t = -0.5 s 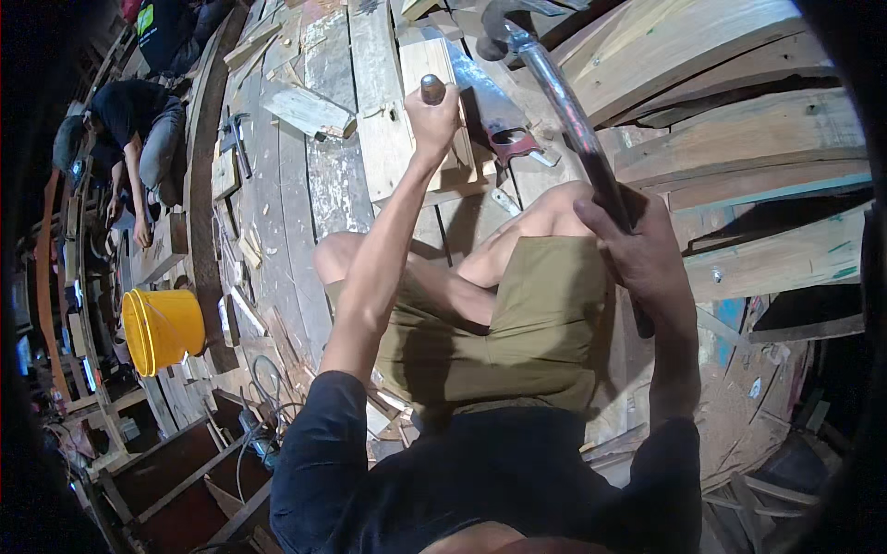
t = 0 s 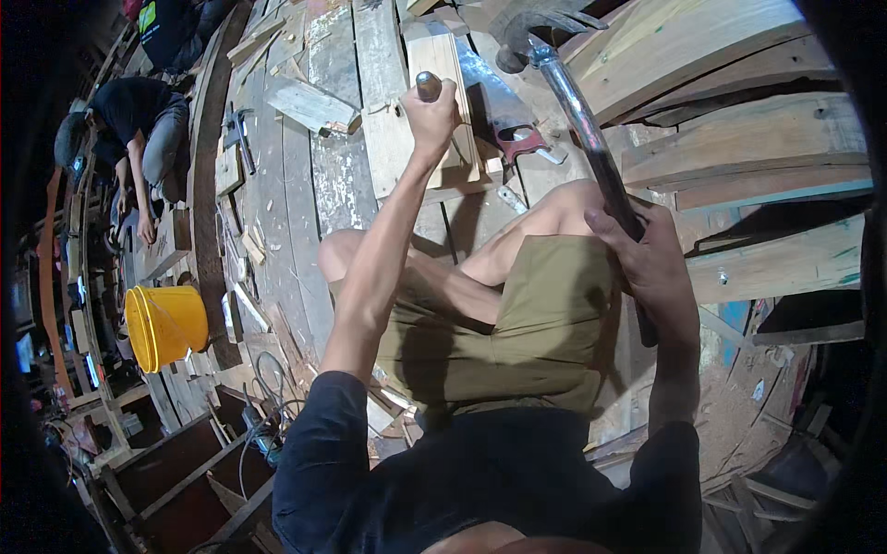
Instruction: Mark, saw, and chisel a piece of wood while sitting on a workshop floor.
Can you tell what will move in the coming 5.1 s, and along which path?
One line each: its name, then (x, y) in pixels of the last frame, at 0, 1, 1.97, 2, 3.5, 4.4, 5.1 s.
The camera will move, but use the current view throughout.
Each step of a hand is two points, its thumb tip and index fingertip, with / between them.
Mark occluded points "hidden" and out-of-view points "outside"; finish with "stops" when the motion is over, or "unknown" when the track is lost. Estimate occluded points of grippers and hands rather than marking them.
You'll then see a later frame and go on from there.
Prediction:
claw hammer: (588, 141) (591, 163) (573, 148) (577, 151) (595, 213) (598, 218) (603, 218)
wood chisel: (431, 102) (441, 100) (406, 113) (401, 114) (392, 136) (405, 160) (322, 103)
left hand: (451, 82)/(447, 98) (460, 82)/(456, 104) (422, 84)/(424, 105) (406, 84)/(410, 106) (407, 124)/(404, 138) (420, 183)/(409, 156) (324, 63)/(328, 90)
right hand: (590, 214)/(600, 231) (591, 236)/(603, 255) (572, 230)/(585, 229) (573, 232)/(585, 232) (587, 236)/(594, 253) (576, 239)/(583, 245) (585, 240)/(591, 250)

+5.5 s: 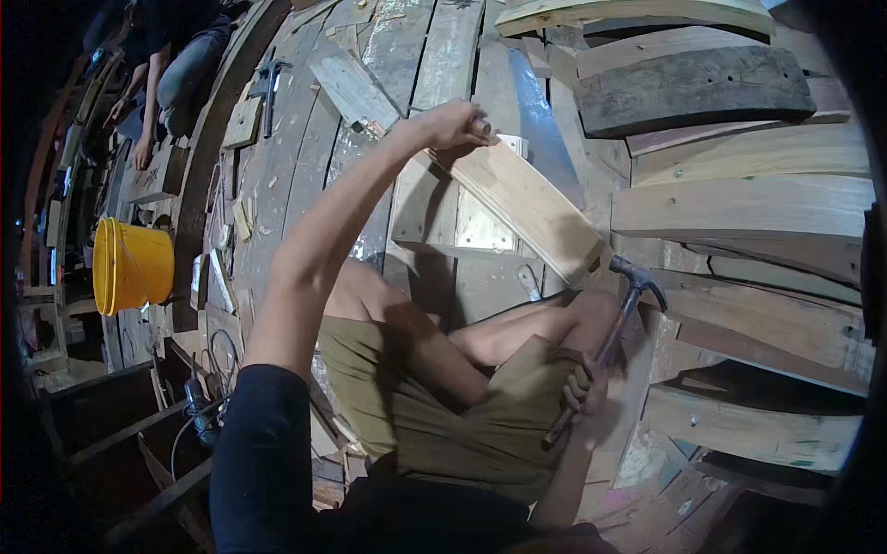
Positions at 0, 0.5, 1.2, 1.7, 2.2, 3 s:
wood chisel: (468, 129) (424, 169) (431, 171) (474, 165) (474, 208) (464, 203)
short pale wooden plank: (520, 201) (507, 164) (514, 212) (515, 228) (546, 219) (546, 220)
left hand: (485, 134)/(484, 120) (460, 176)/(445, 164) (445, 179)/(444, 162) (502, 156)/(476, 157) (522, 251)/(527, 204) (520, 234)/(519, 209)
right hand: (585, 357)/(588, 370) (594, 348)/(597, 366) (593, 345)/(592, 356) (590, 347)/(591, 364) (585, 349)/(586, 358) (586, 348)/(587, 351)

